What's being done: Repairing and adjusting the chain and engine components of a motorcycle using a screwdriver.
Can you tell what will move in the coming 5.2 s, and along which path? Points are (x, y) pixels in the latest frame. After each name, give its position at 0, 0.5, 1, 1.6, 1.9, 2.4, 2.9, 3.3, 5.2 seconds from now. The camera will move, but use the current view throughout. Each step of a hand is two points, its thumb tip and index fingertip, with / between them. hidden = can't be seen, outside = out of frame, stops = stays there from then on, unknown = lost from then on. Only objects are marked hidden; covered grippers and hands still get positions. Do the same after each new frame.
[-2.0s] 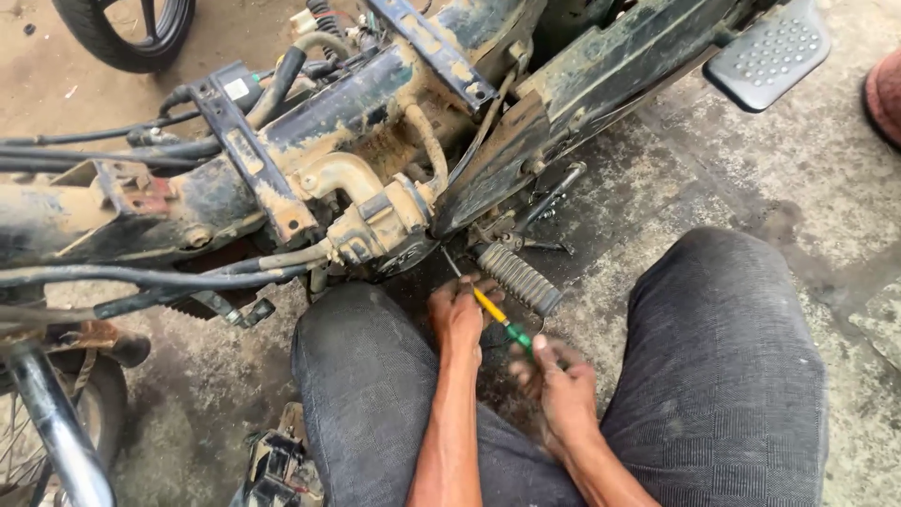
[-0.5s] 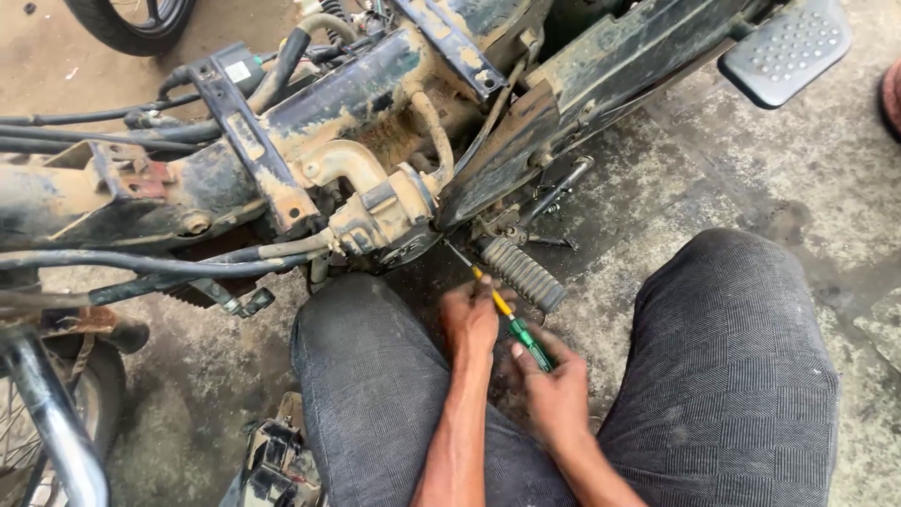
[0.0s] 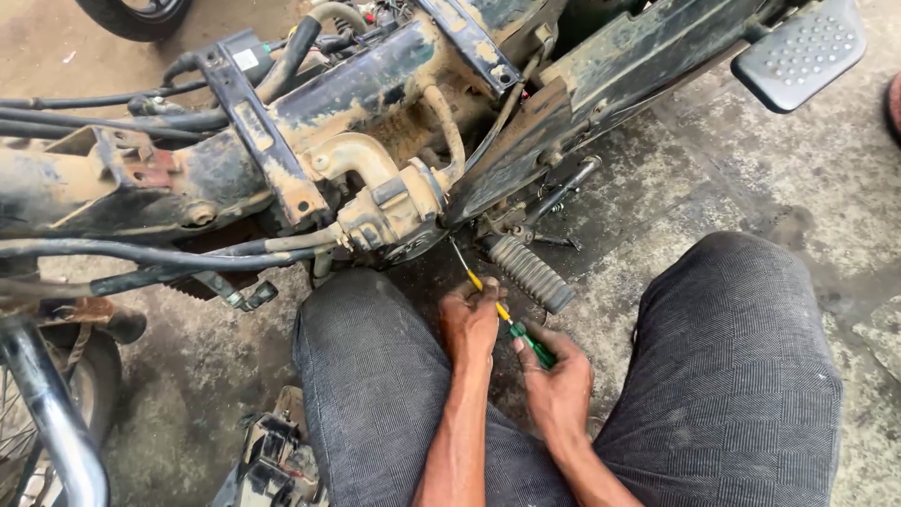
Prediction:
yellow and green screwdriver: (503, 313) (504, 310) (491, 312) (799, 302) (724, 334) (710, 311) (710, 311) hidden hidden
grey sprocket cover: (510, 155) (510, 155) (510, 155) (510, 155) (510, 155) (510, 155) (510, 155) (531, 142) hidden
left hand: (489, 281)/(492, 287) (488, 274)/(490, 277) (463, 276)/(470, 269) (521, 232)/(525, 220) (592, 206)/(597, 200) (584, 196)/(587, 189) (568, 197)/(572, 191) (560, 189)/(565, 176) (460, 251)/(445, 231)
right hand: (518, 346)/(517, 335) (529, 347)/(524, 335) (530, 335)/(511, 346) (837, 379)/(799, 369) (693, 328)/(717, 315) (562, 228)/(561, 222) (628, 161)/(623, 146) (577, 124)/(570, 85) unknown

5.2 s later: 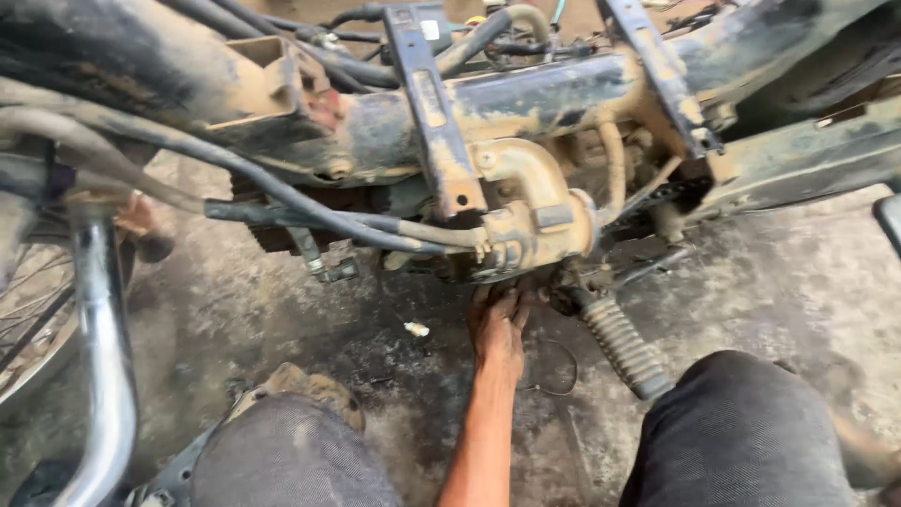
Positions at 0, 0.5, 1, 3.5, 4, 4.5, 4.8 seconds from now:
left hand: (509, 296)/(498, 270) (489, 316)/(483, 297) (457, 321)/(435, 311) outside outside unknown

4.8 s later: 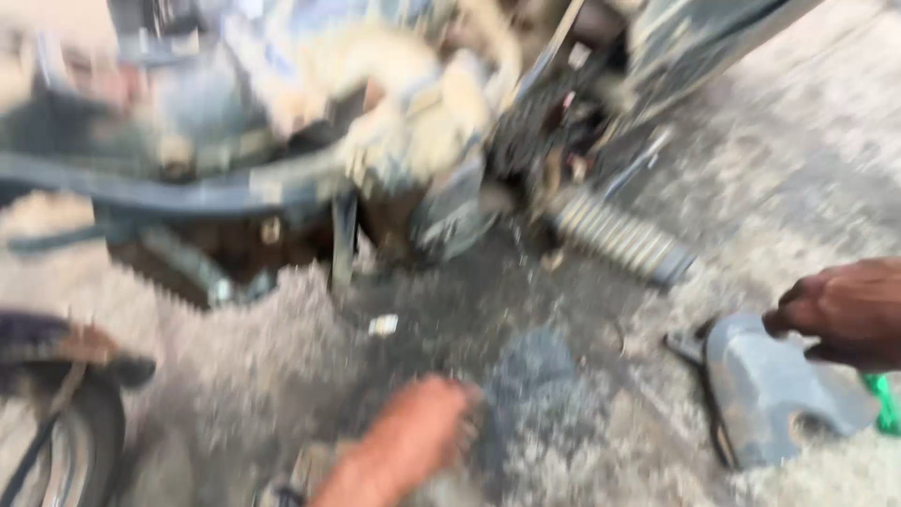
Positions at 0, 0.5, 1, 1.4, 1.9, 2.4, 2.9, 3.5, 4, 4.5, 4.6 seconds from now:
left hand: (446, 431)/(458, 415) (568, 191)/(574, 183) (557, 189)/(578, 178) (551, 194)/(566, 186) (543, 195)/(543, 168) (515, 223)/(530, 188) (508, 252)/(517, 211) (549, 191)/(536, 193) (526, 201)/(536, 179) (531, 234)/(533, 176) (522, 244)/(508, 183)
right hand: (812, 340)/(777, 312) (624, 173)/(617, 169) (610, 239)/(601, 189) (594, 240)/(600, 196) (589, 234)/(603, 192) (598, 219)/(598, 194) (589, 198)/(578, 205) (580, 204)/(571, 191) (586, 188)/(557, 173) (578, 180)/(553, 176) (574, 184)/(546, 176)

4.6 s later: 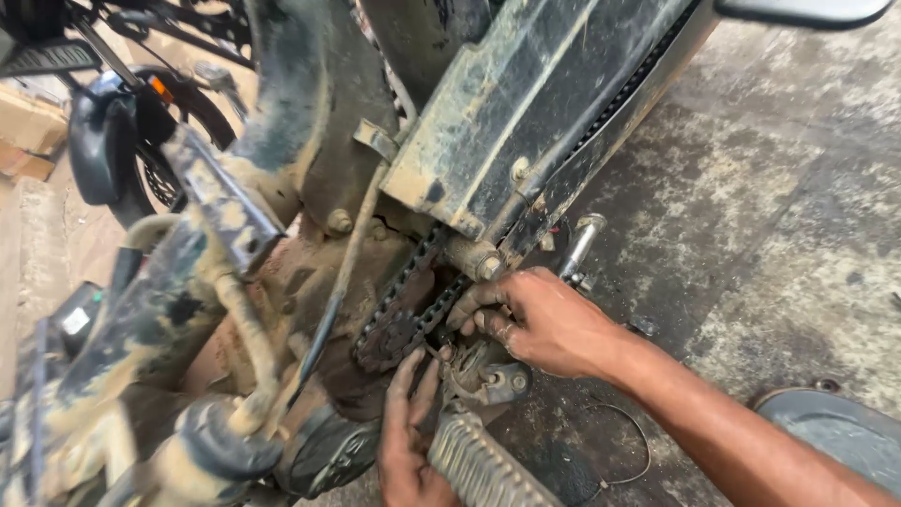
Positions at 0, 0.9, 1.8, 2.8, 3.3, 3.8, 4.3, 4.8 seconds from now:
left hand: (452, 429)/(416, 352) (478, 439)/(460, 387) (490, 440)/(462, 364) (509, 419)/(480, 388) unknown
right hand: (489, 330)/(458, 326) (538, 331)/(543, 302) (559, 321)/(555, 283) (512, 288)/(513, 251) (655, 211)/(641, 182) (750, 235)/(718, 202) (510, 307)/(517, 294) (486, 316)/(497, 283)

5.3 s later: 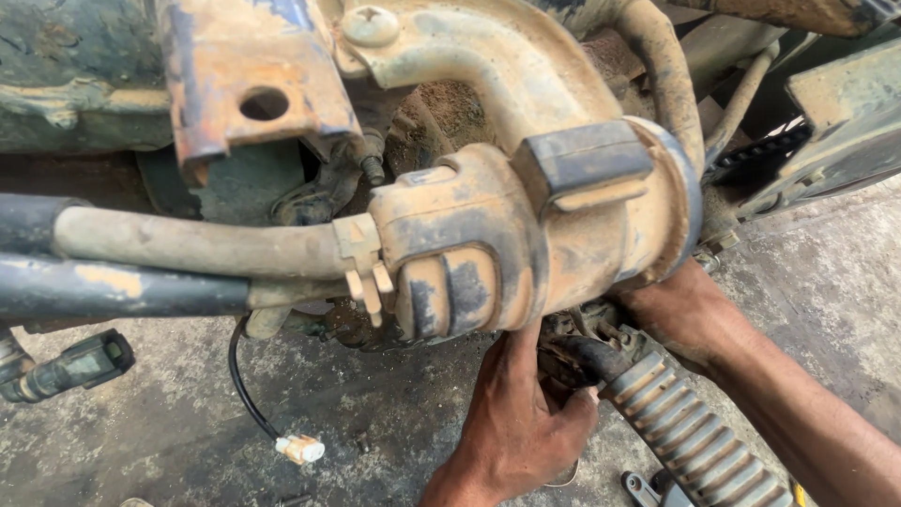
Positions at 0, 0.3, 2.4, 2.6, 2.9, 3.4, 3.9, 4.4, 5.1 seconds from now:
right hand: (590, 280)/(593, 261) (602, 282)/(606, 285) outside outside unknown

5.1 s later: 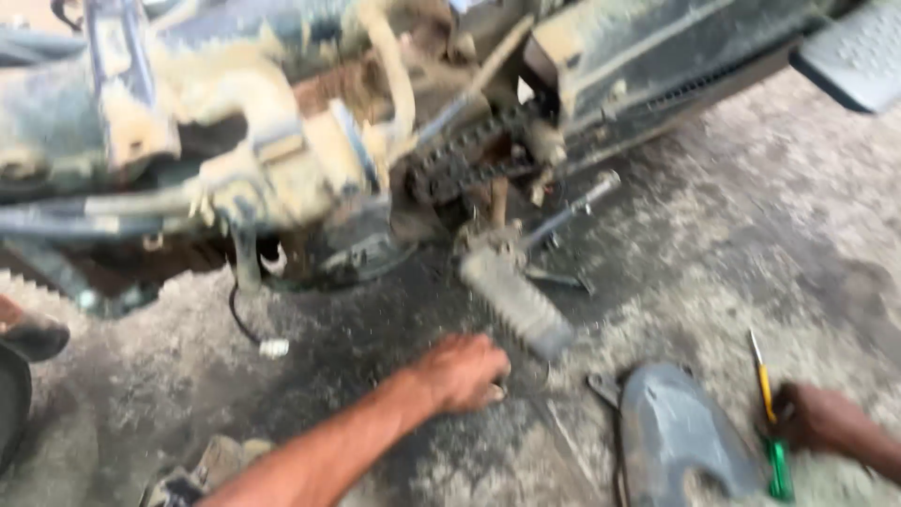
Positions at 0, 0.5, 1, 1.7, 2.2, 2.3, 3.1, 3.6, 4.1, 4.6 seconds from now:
yellow and green screwdriver: (769, 408) (794, 345) (723, 203) (645, 207) (621, 219) (618, 223) (613, 214) (627, 183) (617, 162) (638, 173)
left hand: (494, 395)/(500, 376) (493, 305)/(474, 303) (488, 188)/(485, 187) (533, 219)/(491, 195) (539, 215)/(504, 192) (534, 215)/(503, 190) (525, 213)/(501, 189) (540, 208)/(514, 190) (555, 200)/(533, 185) (555, 188)/(535, 177)
right hand: (764, 432)/(779, 416) (802, 359)/(786, 350) (757, 220)/(731, 204) (669, 231)/(655, 220) (644, 241)/(630, 239) (640, 254)/(621, 244) (630, 241)/(622, 230) (672, 220)/(642, 198) (670, 210)/(632, 190) (677, 203)/(651, 187)

